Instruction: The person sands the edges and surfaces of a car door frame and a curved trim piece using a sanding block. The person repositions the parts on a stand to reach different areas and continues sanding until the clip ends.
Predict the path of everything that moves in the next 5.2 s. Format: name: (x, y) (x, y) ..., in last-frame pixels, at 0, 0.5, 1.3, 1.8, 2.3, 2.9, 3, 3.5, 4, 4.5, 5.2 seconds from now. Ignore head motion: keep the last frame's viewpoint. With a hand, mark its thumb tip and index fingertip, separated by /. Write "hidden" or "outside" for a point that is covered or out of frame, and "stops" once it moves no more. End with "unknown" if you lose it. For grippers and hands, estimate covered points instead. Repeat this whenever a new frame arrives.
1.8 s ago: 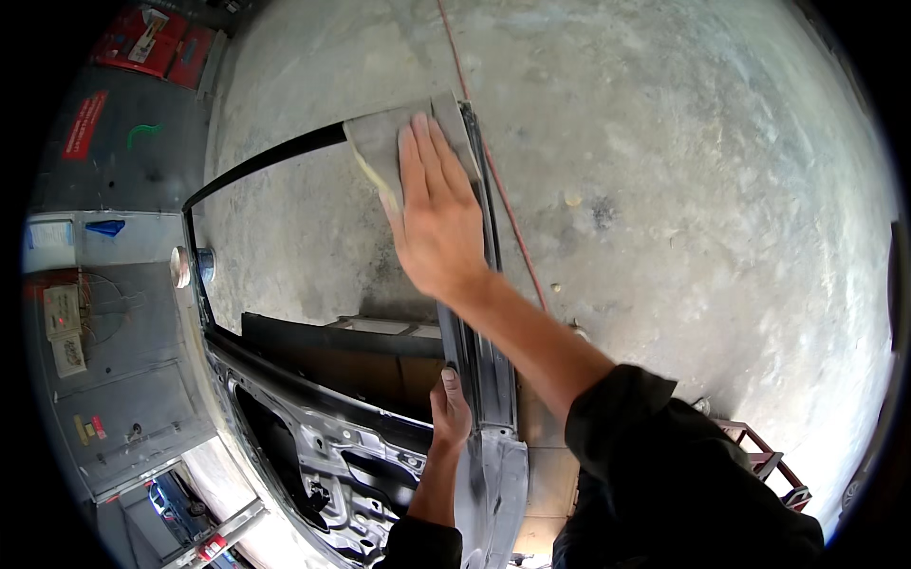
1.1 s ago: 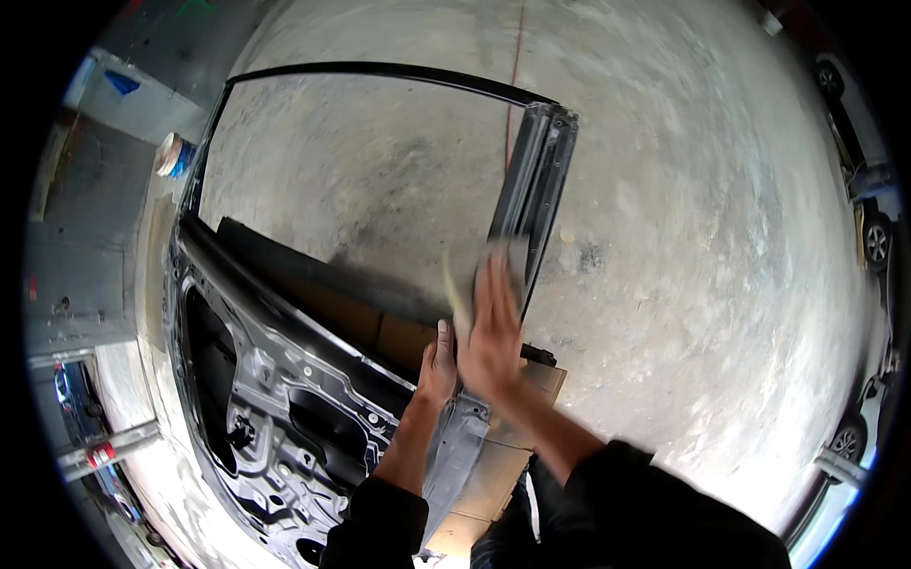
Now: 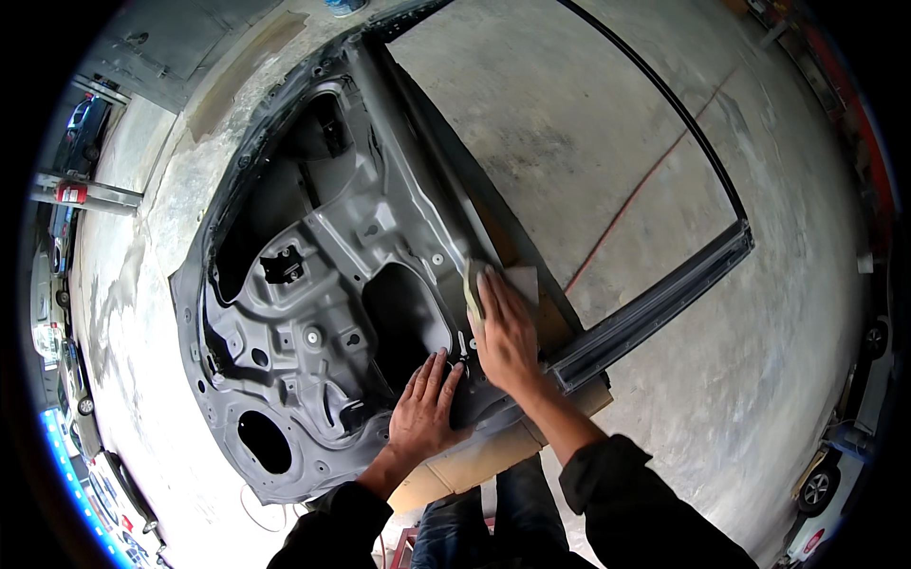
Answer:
gray and yellow sanding sponge: (498, 290) (475, 233) (409, 99) (385, 60) (426, 61) (458, 123) (479, 161) (552, 334) (723, 234) (676, 274) (699, 256)
left hand: (472, 425)/(457, 365) (476, 424)/(460, 365) (475, 427)/(468, 375) (477, 440)/(463, 395) (478, 431)/(457, 385) (477, 439)/(461, 391) (477, 437)/(461, 384) (465, 427)/(459, 368) (460, 427)/(454, 367) (467, 428)/(458, 363) (470, 422)/(460, 362)
right hand: (477, 315)/(486, 275) (449, 257)/(461, 220) (388, 117)/(393, 91) (365, 71)/(366, 58) (417, 73)/(404, 62) (452, 152)/(442, 148) (473, 197)/(465, 191) (560, 341)/(554, 341) (710, 256)/(705, 241) (678, 294)/(657, 284) (690, 280)/(677, 265)

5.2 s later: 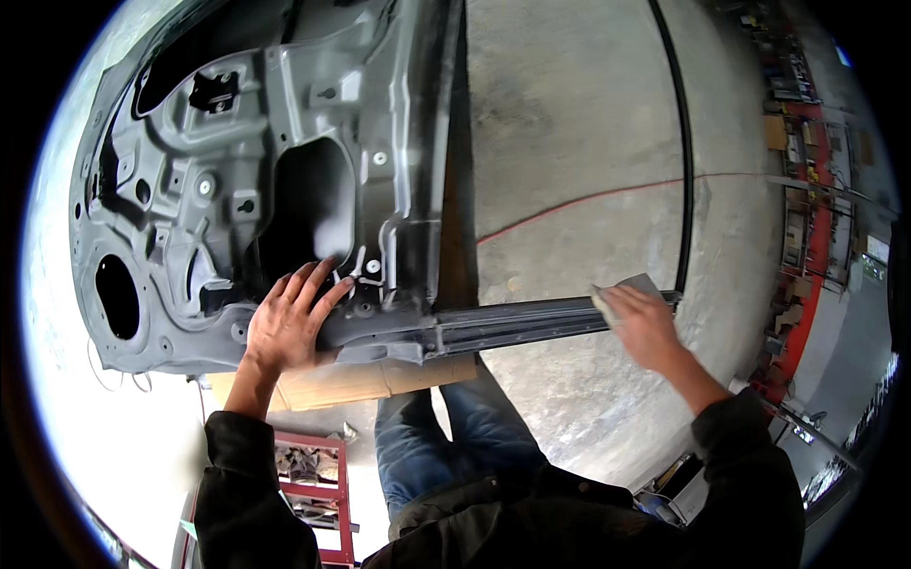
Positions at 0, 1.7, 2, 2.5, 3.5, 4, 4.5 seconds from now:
gray and yellow sanding sponge: (626, 299) (663, 227) (664, 237) outside (672, 77) (659, 24) outside
left hand: (331, 347)/(346, 279) (632, 282)/(639, 265) (622, 284)/(625, 266) (613, 318)/(614, 299) (631, 326)/(632, 309) (638, 350)/(632, 338) (644, 359)/(636, 349)
right hand: (606, 314)/(601, 294) (660, 257)/(657, 243) (660, 269)/(649, 256) (647, 13)/(634, 6) (685, 93)/(663, 92) (668, 33)/(652, 33) outside

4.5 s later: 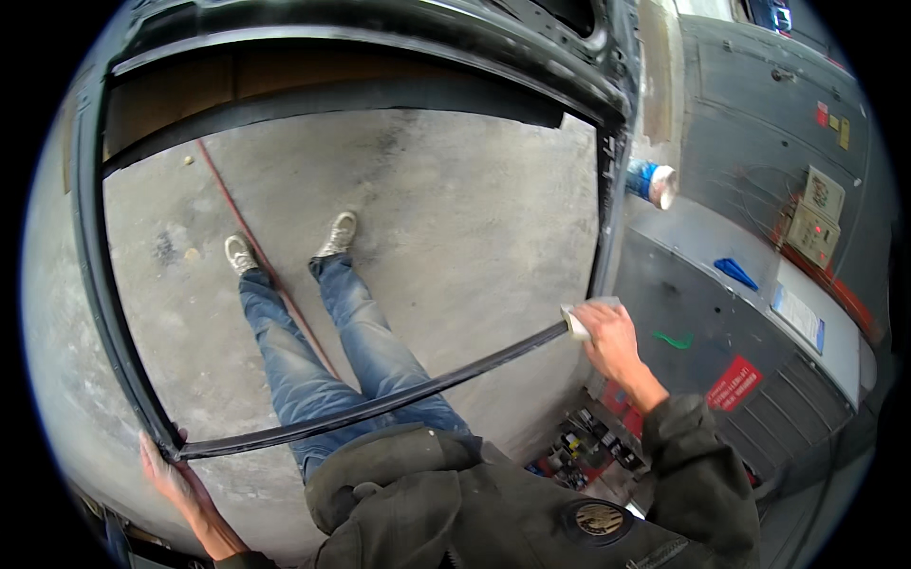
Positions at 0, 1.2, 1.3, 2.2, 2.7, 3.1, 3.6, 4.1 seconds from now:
gray and yellow sanding sponge: (591, 316) (216, 442) (209, 367) (517, 339) (516, 329) (561, 297) (461, 334) (231, 398)
left hand: (139, 436)/(146, 422) (169, 400)/(189, 407) (170, 394)/(188, 401) (142, 367)/(161, 361) (121, 367)/(138, 365) (154, 397)/(167, 401) (185, 383)/(201, 386) (205, 396)/(220, 399)
right hand: (590, 339)/(576, 312) (223, 451)/(213, 419) (216, 404)/(227, 382) (482, 357)/(494, 323) (504, 341)/(518, 313) (545, 311)/(566, 281) (435, 355)/(453, 322) (230, 423)/(197, 400)

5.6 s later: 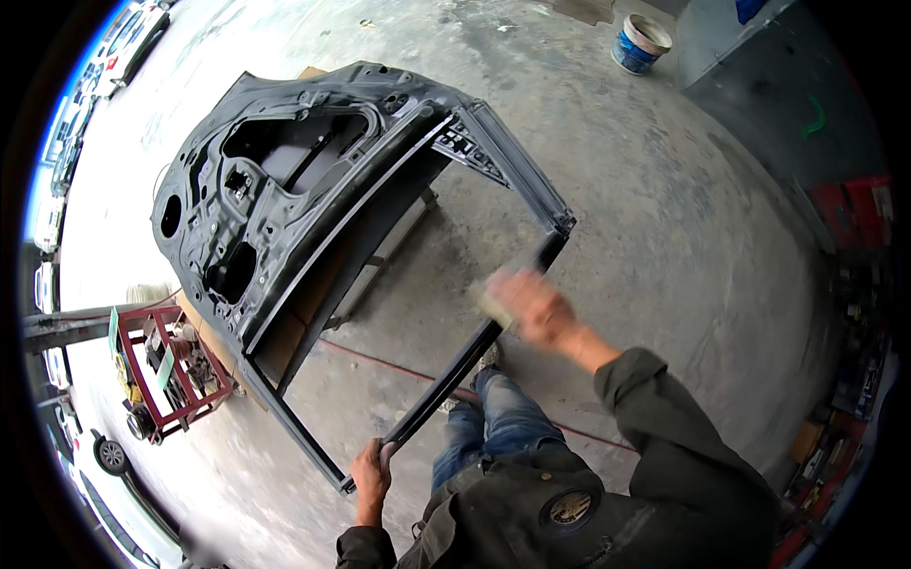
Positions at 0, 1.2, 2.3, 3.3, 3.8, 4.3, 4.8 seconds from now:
gray and yellow sanding sponge: (503, 294) (360, 474) (425, 476) (358, 469) (355, 472) (422, 416) (505, 312)
left hand: (392, 444)/(383, 445) (345, 454)/(352, 459) (346, 454)/(353, 457) (348, 462)/(356, 446) (351, 465)/(361, 446) (344, 477)/(355, 462) (343, 476)/(356, 459)
right hand: (516, 306)/(494, 282) (368, 486)/(346, 469) (429, 478)/(432, 464) (362, 460)/(358, 461) (359, 465)/(355, 464) (430, 406)/(425, 406) (506, 307)/(498, 306)

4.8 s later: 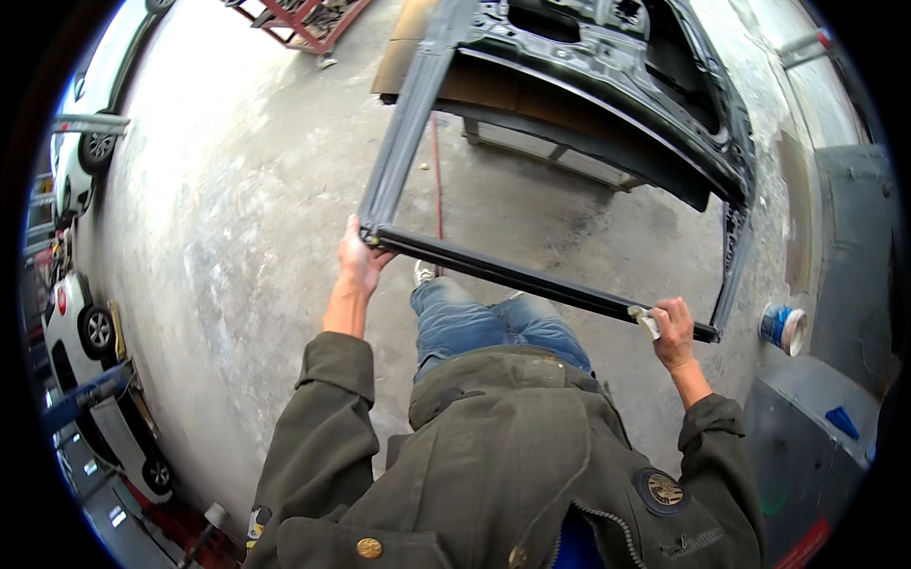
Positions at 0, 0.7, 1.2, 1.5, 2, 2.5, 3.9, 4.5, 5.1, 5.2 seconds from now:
gray and yellow sanding sponge: (648, 320) (375, 251) (640, 324) (728, 356) (666, 278) (648, 275) (703, 314) (703, 322) (685, 313) (677, 311)
left hand: (351, 217)/(379, 222) (358, 220)/(387, 225) (321, 213)/(340, 215) (306, 190)/(315, 193) (481, 262)/(491, 247) (466, 260)/(464, 249) (441, 251)/(440, 238) (447, 246)/(440, 237) (428, 241)/(416, 238) (433, 242)/(420, 239)
right hand: (650, 318)/(655, 312) (390, 241)/(393, 242) (647, 318)/(652, 319) (725, 354)/(724, 359) (664, 278)/(667, 290) (629, 269)/(654, 298) (698, 302)/(700, 320) (703, 313)/(707, 325) (686, 309)/(697, 321) (664, 301)/(678, 315)

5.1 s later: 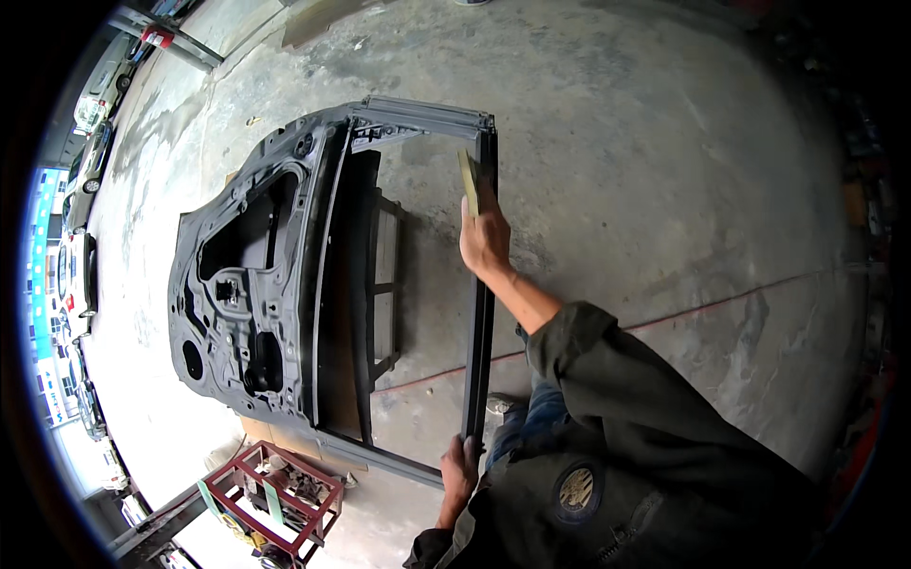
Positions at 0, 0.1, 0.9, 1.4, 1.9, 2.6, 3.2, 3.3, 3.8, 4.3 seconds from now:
gray and yellow sanding sponge: (473, 182) (472, 199) (460, 152) (454, 373) (492, 485) (471, 466) (472, 478) (480, 492) (501, 477) (492, 484)
left hand: (469, 441)/(470, 445) (470, 437)/(471, 442) (473, 455)/(470, 449) (457, 443)/(467, 440) (448, 430)/(452, 436) (454, 462)/(441, 463) (456, 457)/(446, 457) (456, 458)/(446, 457) (490, 506)/(476, 485) (490, 501)/(487, 489)
right hand: (467, 186)/(477, 161) (465, 221)/(477, 193) (471, 168)/(475, 142) (480, 393)/(462, 363) (496, 497)/(496, 481) (469, 458)/(479, 453) (467, 481)/(473, 469) (473, 491)/(481, 478) (520, 468)/(513, 460) (498, 487)/(492, 478)

